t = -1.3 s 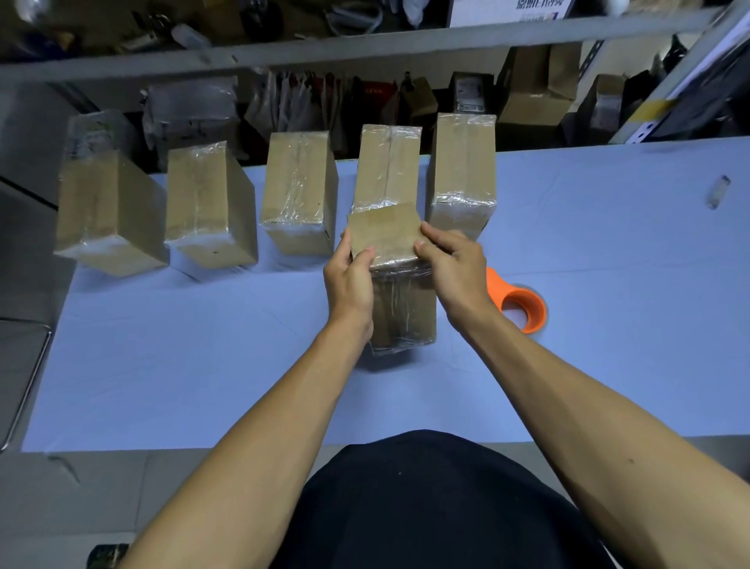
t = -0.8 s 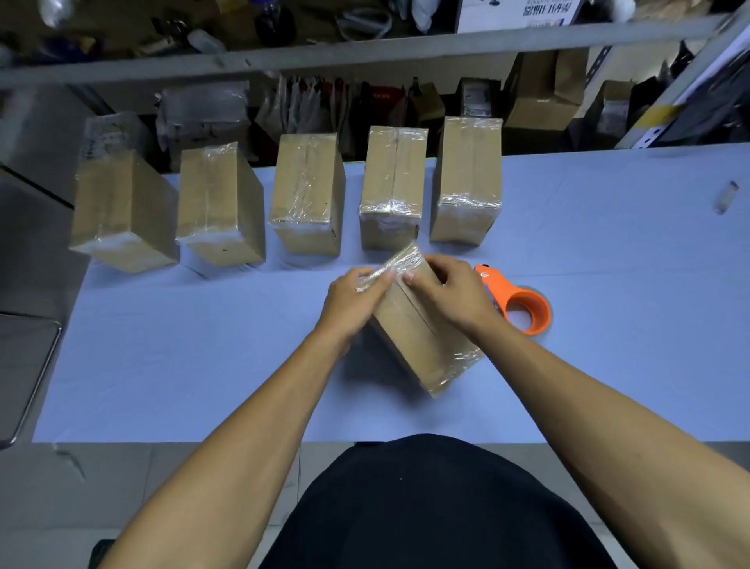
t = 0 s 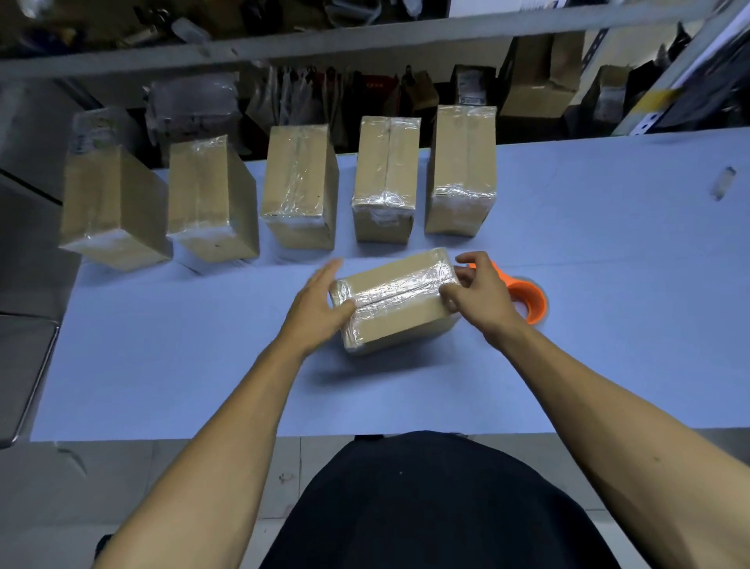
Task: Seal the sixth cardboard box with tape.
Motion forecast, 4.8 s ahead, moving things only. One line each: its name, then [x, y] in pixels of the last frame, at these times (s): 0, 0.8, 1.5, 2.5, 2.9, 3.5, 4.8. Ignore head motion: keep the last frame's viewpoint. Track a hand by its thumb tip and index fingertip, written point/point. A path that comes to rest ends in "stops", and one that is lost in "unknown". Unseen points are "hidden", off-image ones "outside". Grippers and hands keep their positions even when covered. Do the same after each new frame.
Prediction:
taped cardboard box: [395, 302] [397, 321] [407, 344] [407, 344] [407, 344] [399, 338] [412, 349]
orange and blue tape dispenser: [516, 296] [503, 289] [458, 226] [482, 269] [480, 271] [486, 278] [505, 298]
left hand: [352, 300]/[338, 258] [405, 304]/[378, 262] [388, 247]/[385, 247] [362, 252]/[366, 258] [371, 269]/[370, 258] [371, 263]/[338, 238] [443, 327]/[444, 269]
right hand: [444, 289]/[453, 264] [487, 316]/[503, 279] [456, 253]/[475, 219] [484, 288]/[497, 260] [482, 290]/[488, 260] [481, 299]/[497, 277] [460, 296]/[484, 276]

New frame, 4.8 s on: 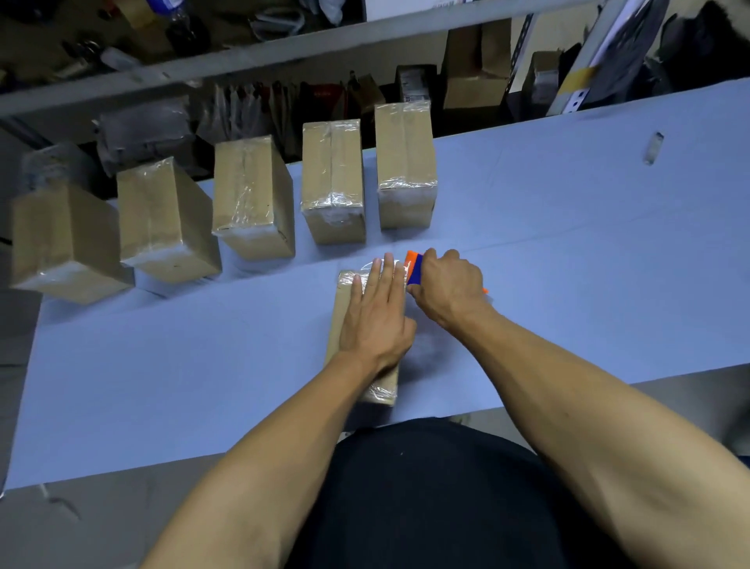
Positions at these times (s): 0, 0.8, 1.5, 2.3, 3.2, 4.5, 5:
taped cardboard box: [364, 338] [355, 336] [350, 287] [334, 275] [344, 317] [471, 211] [515, 160]
orange and blue tape dispenser: [431, 275] [448, 293] stops
left hand: [399, 315]/[392, 259] [331, 280]/[341, 283] [313, 240]/[314, 262] [332, 253]/[317, 240] [334, 260]/[343, 266] [462, 191]/[460, 176] [504, 149]/[488, 152]
right hand: [411, 283]/[432, 261] [412, 286]/[404, 297] [382, 215]/[384, 231] [358, 250]/[364, 232] [366, 269]/[357, 264] [498, 204]/[484, 181] [526, 149]/[523, 149]

